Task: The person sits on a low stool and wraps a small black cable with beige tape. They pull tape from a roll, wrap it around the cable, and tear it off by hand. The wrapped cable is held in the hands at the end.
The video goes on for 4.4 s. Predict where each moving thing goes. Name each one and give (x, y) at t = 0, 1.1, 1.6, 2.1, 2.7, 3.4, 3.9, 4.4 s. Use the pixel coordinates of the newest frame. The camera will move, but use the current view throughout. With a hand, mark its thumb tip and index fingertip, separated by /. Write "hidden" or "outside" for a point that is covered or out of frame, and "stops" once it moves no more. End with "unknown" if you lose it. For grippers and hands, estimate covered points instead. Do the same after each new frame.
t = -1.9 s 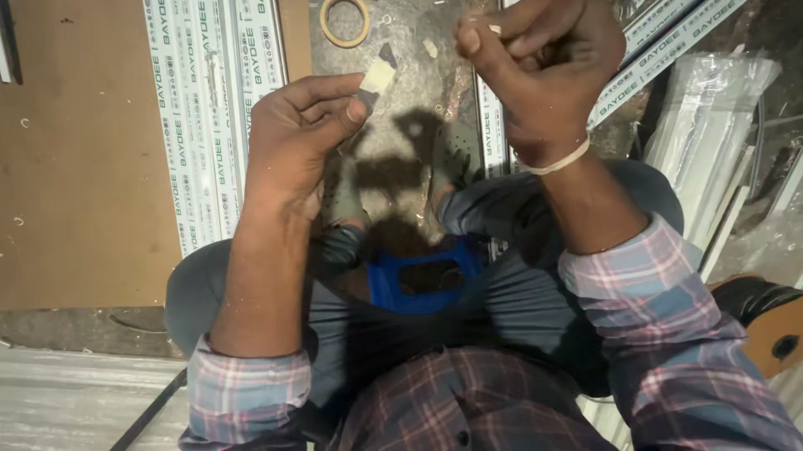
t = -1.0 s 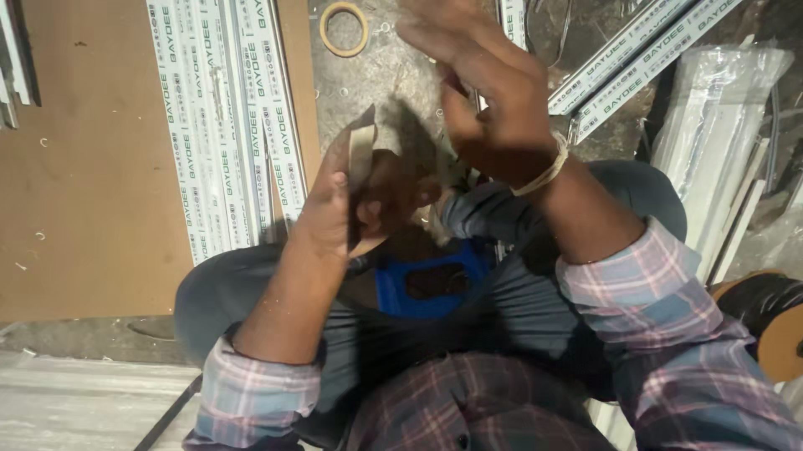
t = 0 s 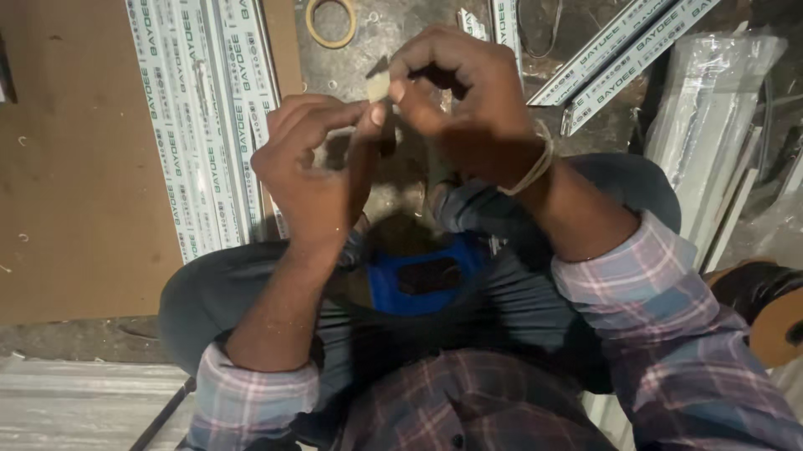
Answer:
thin dark metal blade: (384, 110) (390, 106) (393, 89) (396, 63) (388, 72) (367, 89) (359, 60) (355, 77)
strip of beige tape: (379, 86) (404, 87) (405, 70) (395, 53) (394, 49) (383, 64) (374, 40) (350, 54)
left hand: (382, 112)/(366, 106) (406, 107)/(387, 106) (411, 100)/(390, 96) (396, 85)/(378, 78) (384, 66)/(373, 62) (384, 83)/(369, 57) (349, 78)/(347, 72) (373, 71)/(373, 71)
right hand: (396, 91)/(396, 81) (419, 84)/(414, 78) (420, 66)/(422, 63) (426, 48)/(419, 42) (413, 62)/(414, 48) (392, 59)/(392, 55) (394, 54)/(400, 47) (443, 11)/(448, 11)

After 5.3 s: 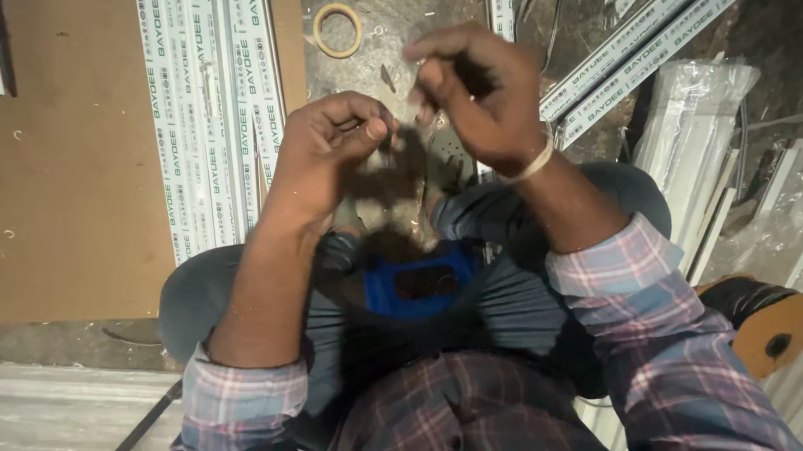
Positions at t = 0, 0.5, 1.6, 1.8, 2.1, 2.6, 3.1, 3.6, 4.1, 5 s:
thin dark metal blade: (395, 115) (374, 63) (322, 95) (310, 86) (311, 101) (319, 106) (324, 86) (302, 83) (338, 124) (355, 129)
strip of beige tape: (333, 92) (372, 52) (318, 75) (322, 72) (314, 77) (320, 92) (327, 74) (311, 68) (361, 114) (361, 120)
left hand: (391, 129)/(390, 126) (370, 78)/(367, 80) (301, 74)/(305, 73) (290, 66)/(295, 62) (282, 66)/(285, 63) (297, 82)/(299, 69) (322, 89)/(313, 58) (297, 85)/(289, 66) (337, 129)/(329, 112) (351, 135)/(342, 123)
right hand: (418, 74)/(406, 53) (383, 66)/(386, 69) (343, 96)/(348, 83) (351, 77)/(353, 75) (350, 54)/(342, 65) (333, 108)/(340, 99) (337, 85)/(341, 83) (332, 70)/(341, 62) (374, 110)/(359, 80) (367, 129)/(366, 121)

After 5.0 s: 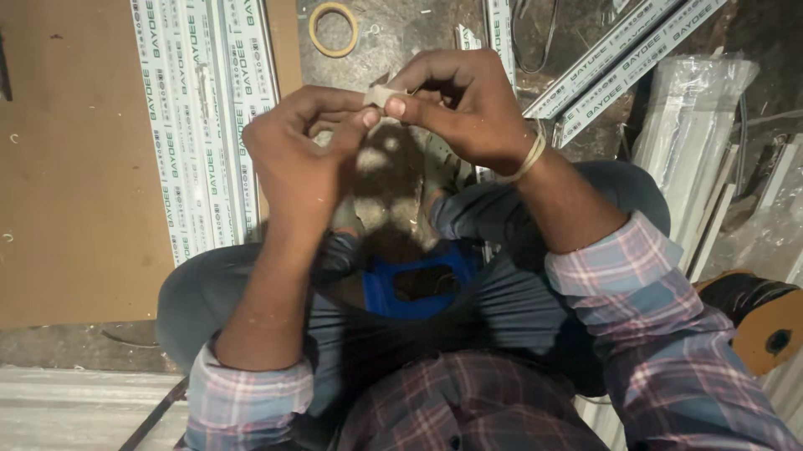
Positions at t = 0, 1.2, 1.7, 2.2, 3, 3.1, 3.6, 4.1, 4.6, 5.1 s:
thin dark metal blade: (375, 108) (387, 129) (388, 82) (385, 95) (413, 177) (419, 182) (415, 138) (389, 132) (378, 128) (378, 164)
strip of beige tape: (383, 96) (390, 114) (393, 65) (396, 92) (418, 160) (421, 153) (418, 121) (413, 114) (401, 110) (392, 127)
left hand: (370, 114)/(359, 100) (390, 134)/(387, 121) (402, 99)/(380, 76) (374, 104)/(371, 96) (410, 173)/(413, 169) (415, 190)/(421, 183) (439, 166)/(402, 116) (390, 131)/(383, 124) (375, 126)/(365, 120) (376, 147)/(380, 145)
right hand: (391, 107)/(388, 98) (402, 129)/(398, 101) (401, 81)/(406, 86) (401, 92)/(407, 90) (421, 145)/(414, 130) (438, 164)/(411, 132) (427, 110)/(419, 82) (420, 116)/(418, 85) (417, 107)/(415, 81) (410, 119)/(405, 117)

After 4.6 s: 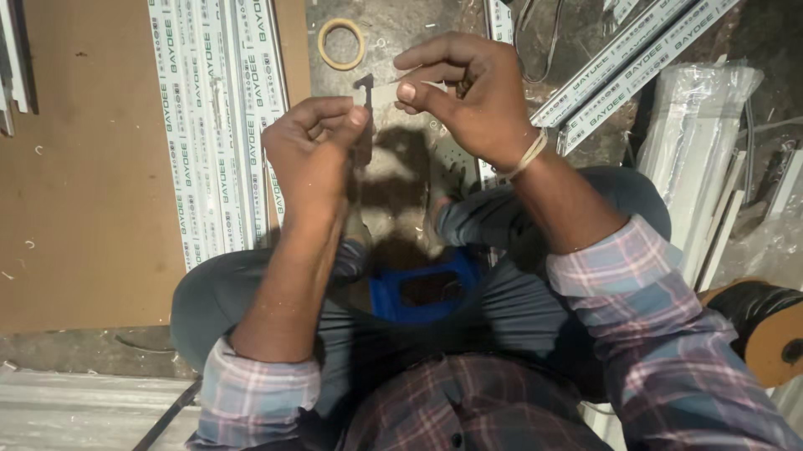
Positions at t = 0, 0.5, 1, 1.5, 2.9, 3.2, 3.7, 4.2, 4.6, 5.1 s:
thin dark metal blade: (368, 113) (368, 147) (351, 155) (354, 110) (334, 132) (267, 145) (274, 133) (291, 107) (305, 130) (342, 102)
strip of beige tape: (389, 94) (380, 110) (370, 145) (392, 101) (400, 86) (416, 36) (399, 41) (381, 46) hidden hidden
left hand: (364, 111)/(356, 106) (365, 131)/(369, 129) (345, 160)/(353, 149) (356, 124)/(322, 89) (328, 117)/(320, 108) (243, 119)/(242, 109) (255, 153)/(290, 90) (295, 135)/(272, 108) (324, 137)/(310, 129) (317, 109)/(309, 83)
right hand: (404, 90)/(401, 65) (394, 98)/(391, 97) (447, 139)/(398, 145) (362, 108)/(372, 68) (389, 88)/(396, 28) (421, 32)/(418, 22) (442, 17)/(409, 83) (377, 51)/outside (346, 117)/(329, 66) (363, 82)/(362, 60)

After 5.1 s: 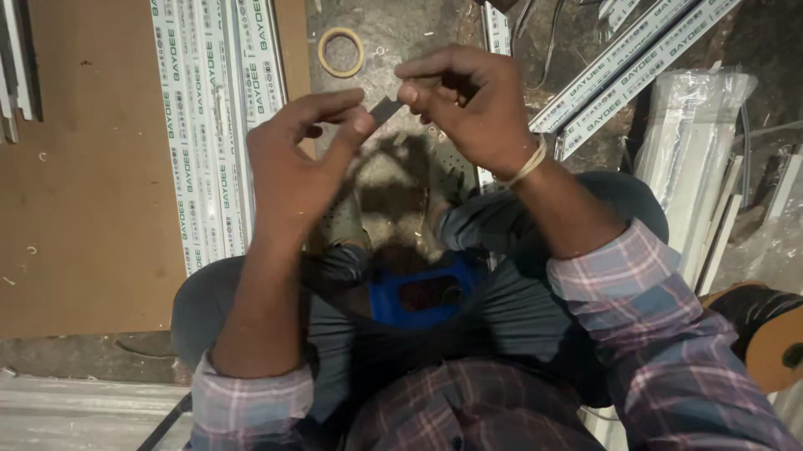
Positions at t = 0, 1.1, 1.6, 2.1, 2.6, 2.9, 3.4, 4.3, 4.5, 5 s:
thin dark metal blade: (384, 111) (385, 76) (372, 64) (390, 59) (390, 50) (394, 52) (411, 54) (425, 35) (420, 41) (420, 58)
left hand: (363, 118)/(355, 93) (377, 102)/(377, 78) (360, 72)/(353, 61) (380, 65)/(375, 56) (389, 53)/(372, 48) (389, 61)/(381, 54) (405, 50)/(397, 42) (408, 45)/(404, 31) (406, 48)/(403, 34) (415, 59)/(403, 58)
right hand: (405, 94)/(404, 73) (402, 65)/(388, 70) (380, 71)/(375, 75) (402, 63)/(394, 70) (404, 61)/(395, 66) (406, 59)/(398, 67) (423, 53)/(410, 61) (446, 36)/(428, 43) (435, 41)/(421, 40) (426, 67)/(421, 66)

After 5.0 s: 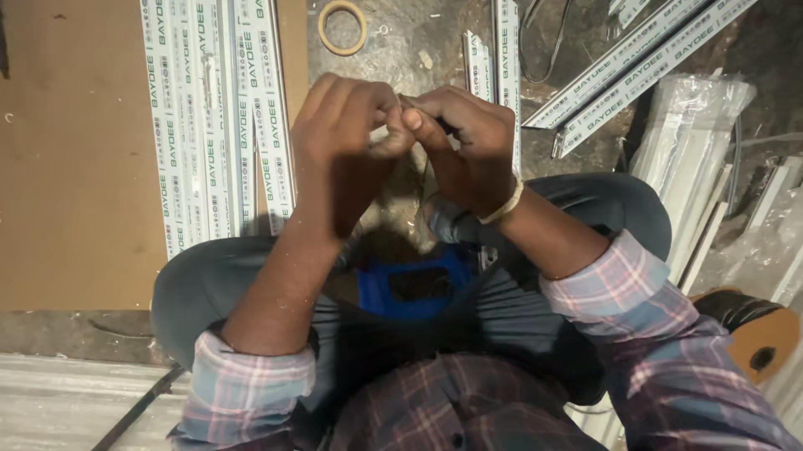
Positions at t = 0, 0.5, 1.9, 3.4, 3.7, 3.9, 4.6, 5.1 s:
thin dark metal blade: (403, 105) (402, 92) (399, 97) (536, 62) (513, 66) (497, 49) (428, 165) (447, 150)
roll of beige masking tape: (343, 26) (343, 26) (343, 26) hidden (368, 26) (385, 43) (372, 127) (350, 158)
left hand: (399, 104)/(387, 106) (386, 85)/(377, 76) (283, 69)/(304, 21) unknown
right hand: (408, 115)/(404, 110) (420, 85)/(408, 85) (443, 72)/(434, 82) (547, 33)/(543, 46) (549, 29)/(550, 38) (532, 16)/(542, 9) (430, 138)/(437, 130) (453, 124)/(457, 119)

